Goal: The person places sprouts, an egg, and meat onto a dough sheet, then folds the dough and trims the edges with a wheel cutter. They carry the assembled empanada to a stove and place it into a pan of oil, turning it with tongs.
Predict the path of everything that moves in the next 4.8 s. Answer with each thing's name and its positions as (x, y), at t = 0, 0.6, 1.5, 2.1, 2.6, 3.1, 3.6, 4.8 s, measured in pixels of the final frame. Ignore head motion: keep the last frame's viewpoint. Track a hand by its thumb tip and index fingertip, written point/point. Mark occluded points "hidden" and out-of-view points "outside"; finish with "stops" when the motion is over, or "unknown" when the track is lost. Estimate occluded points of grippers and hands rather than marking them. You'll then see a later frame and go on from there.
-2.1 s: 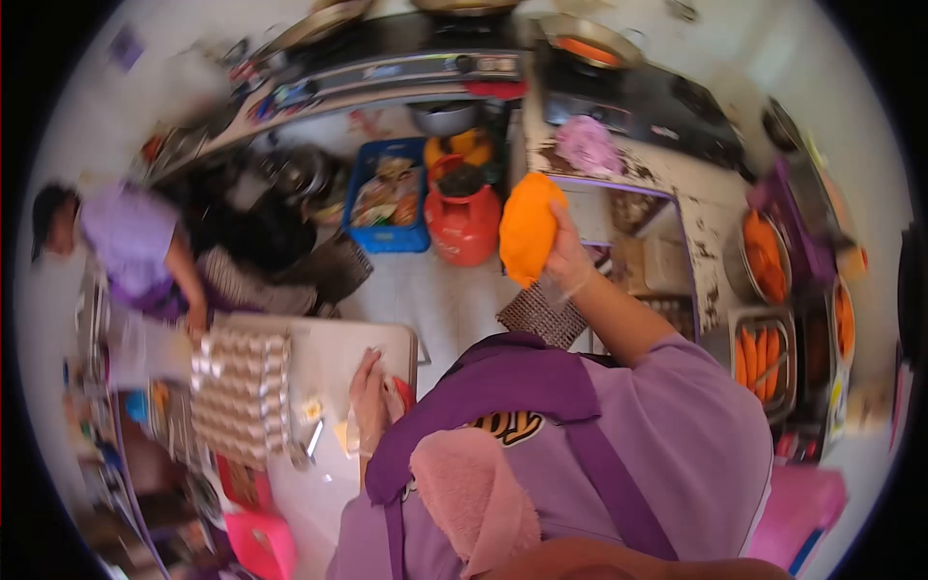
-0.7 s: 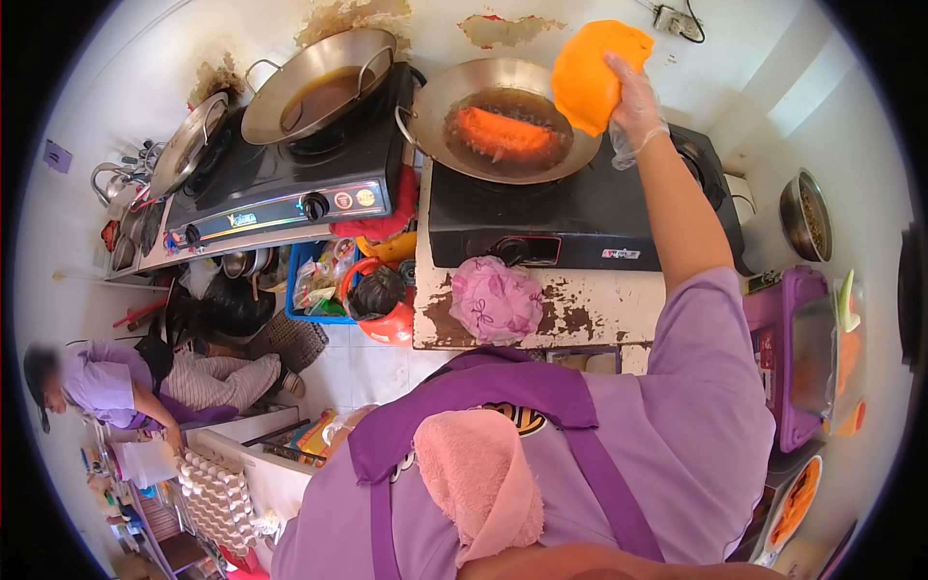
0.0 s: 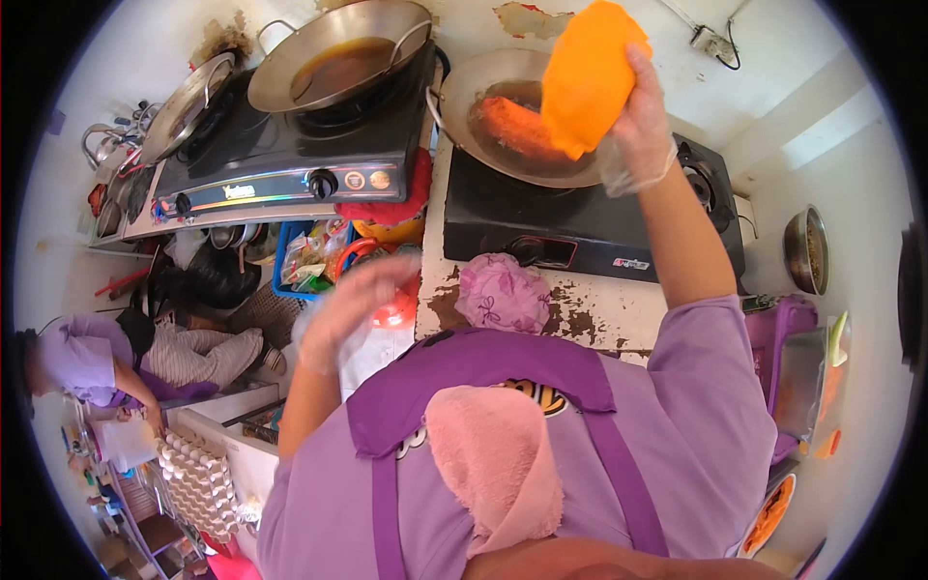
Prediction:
raw yellow-orange empanada: (590, 78) (430, 219) (361, 239) (359, 208) (303, 236) (257, 291) (257, 310) hidden
metal tongs with red grips: (678, 526) (678, 526) (678, 526) outside (691, 236) (612, 133) (595, 122) (612, 160)
left hand: (382, 290)/(403, 268) (421, 200)/(448, 171) (387, 238)/(411, 193) (336, 175)/(387, 160) (312, 230)/(328, 190) (234, 277)/(257, 240) (228, 300)/(249, 260) unknown
right hand: (629, 49)/(598, 34) (450, 188)/(447, 155) (685, 536)/(714, 537) outside (705, 332)/(731, 278) (667, 159)/(642, 125) (656, 141)/(633, 128) (654, 187)/(624, 148)

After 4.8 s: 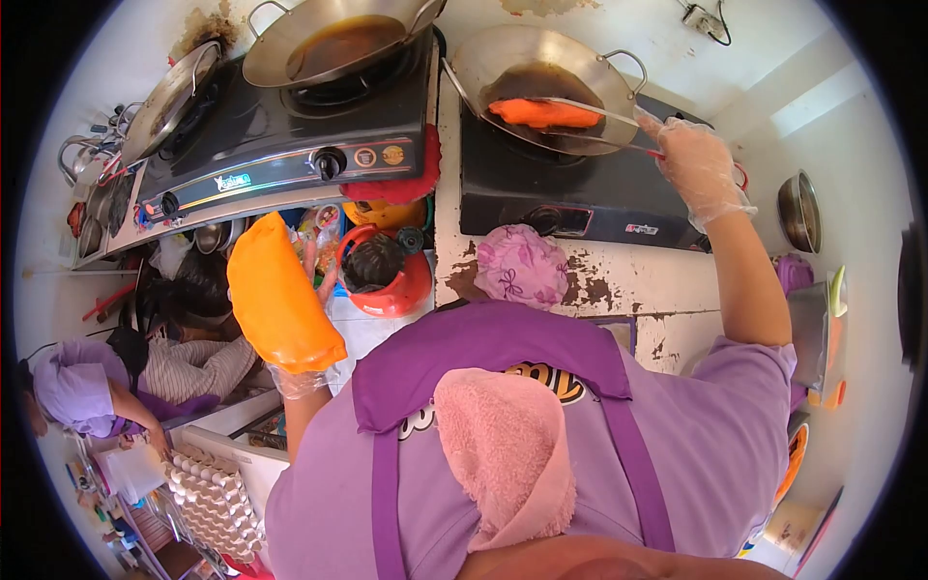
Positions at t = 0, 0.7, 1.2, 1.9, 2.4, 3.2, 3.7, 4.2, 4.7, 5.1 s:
raw yellow-orange empanada: hidden hidden hidden (277, 290) (279, 284) (287, 270) (288, 272) (288, 269) stops
fried dark orange empanada: (544, 113) (545, 109) (543, 102) (540, 96) (541, 94) (543, 96) (540, 93) stops
metal tongs with red grips: (616, 130) (648, 131) (608, 121) (605, 118) (619, 128) (627, 133) (600, 117) (591, 109) (595, 108) (605, 112)
right hand: (675, 152)/(646, 116) (708, 169)/(685, 118) (658, 152)/(639, 107) (648, 151)/(639, 102) (671, 169)/(661, 114) (675, 180)/(672, 126) (641, 153)/(638, 110) (640, 148)/(632, 108) (651, 143)/(641, 104) (655, 149)/(651, 110)

